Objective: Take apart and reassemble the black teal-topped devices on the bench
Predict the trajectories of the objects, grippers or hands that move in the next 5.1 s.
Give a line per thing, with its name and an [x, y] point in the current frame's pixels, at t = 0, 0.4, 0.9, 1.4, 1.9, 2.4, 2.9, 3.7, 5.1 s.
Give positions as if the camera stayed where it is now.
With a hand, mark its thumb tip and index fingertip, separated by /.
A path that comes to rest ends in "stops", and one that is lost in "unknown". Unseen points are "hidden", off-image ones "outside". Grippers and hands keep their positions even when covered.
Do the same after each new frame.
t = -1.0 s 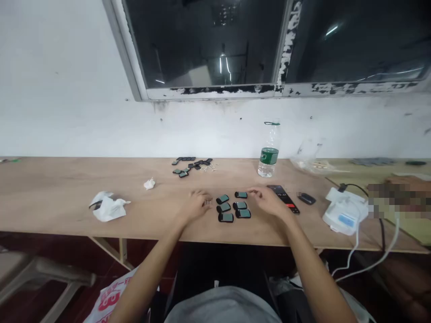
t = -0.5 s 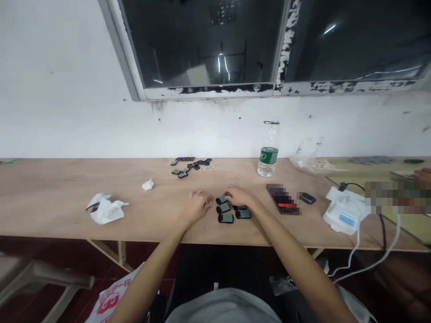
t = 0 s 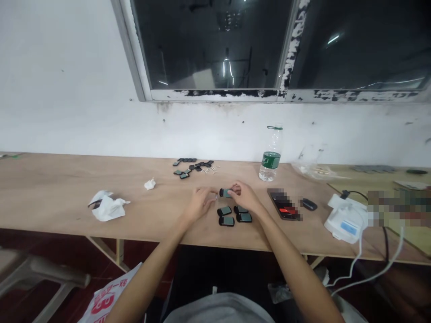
black teal-topped device: [226, 193] [227, 197] [225, 204] [224, 195] stops
black teal-topped device: hidden hidden hidden [240, 197] [244, 199] [249, 199] [251, 195] [231, 196] [241, 198]
left hand: [215, 197]/[218, 194] [222, 199]/[226, 197] [221, 206]/[220, 201] [221, 198]/[223, 196] [221, 200]/[221, 198] [212, 208]/[214, 208] [213, 204]/[217, 204] [225, 198]/[228, 196] [208, 205]/[210, 201]
right hand: [229, 192]/[229, 191] [228, 195]/[227, 194] [226, 201]/[225, 200] [242, 195]/[236, 191] [250, 201]/[242, 199] [253, 202]/[250, 202] [250, 197]/[248, 194] [232, 196]/[233, 194] [245, 203]/[244, 204]

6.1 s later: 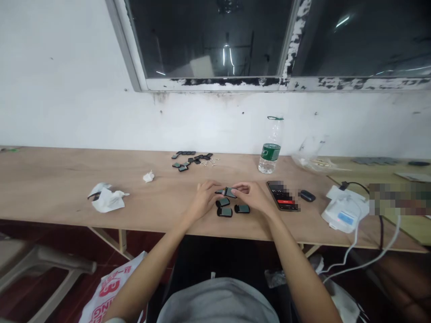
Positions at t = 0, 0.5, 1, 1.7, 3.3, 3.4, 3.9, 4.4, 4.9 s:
black teal-topped device: [229, 192] [230, 195] [242, 196] stops
black teal-topped device: [223, 202] [223, 202] [223, 202] [223, 202] [222, 202] [223, 202] [224, 192] [227, 193] [222, 196]
left hand: [223, 195]/[228, 188] [226, 198]/[226, 192] [223, 196]/[221, 189] [208, 190]/[208, 187] [200, 199]/[203, 197] [201, 199]/[205, 196] [216, 191]/[221, 188] [221, 195]/[224, 192] [221, 201]/[222, 194]
right hand: [232, 191]/[231, 190] [231, 194]/[229, 192] [244, 193]/[241, 193] [269, 189]/[281, 186] [224, 203]/[225, 201] [225, 204]/[226, 200] [228, 192]/[229, 190] [226, 193]/[227, 191] [223, 196]/[224, 194]

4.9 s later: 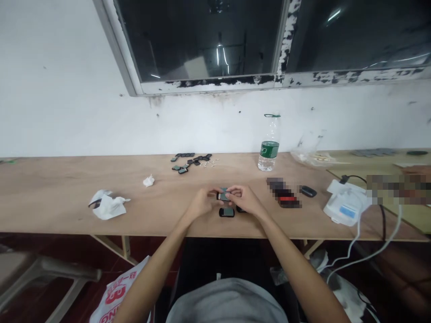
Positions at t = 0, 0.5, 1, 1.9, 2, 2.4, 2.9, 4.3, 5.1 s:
black teal-topped device: [240, 209] [240, 209] [243, 208] [241, 209] [240, 206] [236, 196] [234, 198] [245, 211] [245, 211]
left hand: [222, 202]/[223, 194] [222, 203]/[224, 201] [220, 199]/[224, 198] [204, 199]/[205, 198] unknown
right hand: [224, 196]/[225, 194] [244, 187]/[242, 188] [250, 208]/[244, 206] [244, 210]/[244, 206] [243, 206]/[243, 204] [238, 193]/[234, 190] [234, 194]/[229, 193] [247, 202]/[247, 205] [227, 212]/[228, 209]

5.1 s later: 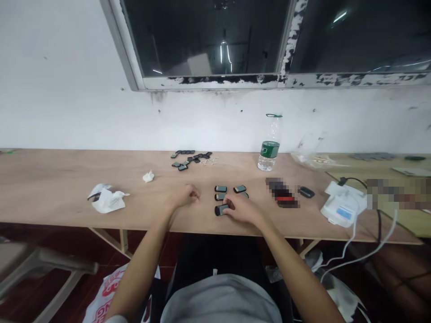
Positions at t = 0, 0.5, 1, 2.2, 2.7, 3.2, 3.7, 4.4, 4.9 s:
black teal-topped device: [240, 188] [240, 188] [240, 188] [240, 188] [240, 188] [240, 188] [240, 188] [249, 189] [249, 183]
black teal-topped device: [222, 210] [222, 196] [222, 192] [224, 209] stops
left hand: [196, 201]/[198, 199] [209, 195]/[210, 194] [217, 193]/[220, 192] [224, 213]/[226, 210] [225, 206]/[224, 199] [206, 195]/[204, 196] [208, 194]/[206, 196] [207, 194]/[206, 195] [209, 192]/[209, 194]
right hand: [225, 210]/[226, 207] [225, 195]/[224, 192] [225, 189]/[226, 188] [249, 215]/[245, 208] [247, 200]/[242, 199] [255, 195]/[253, 197] [249, 192]/[247, 188] [253, 190]/[248, 189] [251, 186]/[248, 182]

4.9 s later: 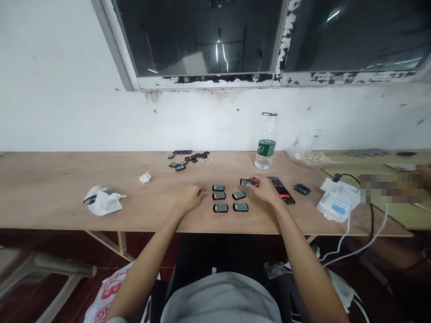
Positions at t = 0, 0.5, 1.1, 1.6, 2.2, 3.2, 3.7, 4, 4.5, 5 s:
black teal-topped device: [246, 182] [229, 189] [229, 188] [228, 189] [245, 187] [237, 187] stops
black teal-topped device: [239, 195] [239, 195] [239, 195] [239, 195] [239, 195] [238, 195] [244, 195] [235, 189] [226, 188] [227, 187]
left hand: [207, 192]/[207, 194] [217, 192]/[225, 189] [213, 192]/[226, 187] [219, 194]/[226, 187] [203, 197]/[207, 191] [202, 190]/[203, 190] [205, 191]/[206, 190] [213, 191]/[217, 191] [217, 192]/[226, 185] [211, 192]/[226, 185]
right hand: [248, 184]/[245, 181] [230, 192]/[228, 186] [228, 191]/[226, 186] [227, 189]/[225, 186] [249, 184]/[246, 184] [242, 195]/[236, 195] [246, 197]/[245, 193] [238, 187]/[236, 186] [228, 186]/[227, 185] [227, 186]/[227, 184]

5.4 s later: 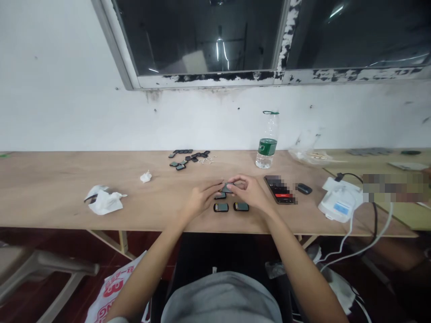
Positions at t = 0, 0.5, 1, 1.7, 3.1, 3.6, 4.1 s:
black teal-topped device: [227, 188] [233, 184] [240, 195] stops
black teal-topped device: [241, 206] [241, 206] [241, 206] [240, 207] [238, 199] [230, 189] [228, 189]
left hand: [217, 194]/[226, 186] [205, 185]/[206, 184] [202, 199]/[205, 195] [200, 198]/[203, 195] [201, 196]/[204, 196] [215, 189]/[219, 186] [219, 193]/[227, 185]
right hand: [227, 185]/[229, 184] [237, 182]/[237, 180] [241, 192]/[242, 192] [248, 207]/[245, 205] [243, 198]/[239, 196] [233, 188]/[231, 184] [230, 189]/[227, 184]

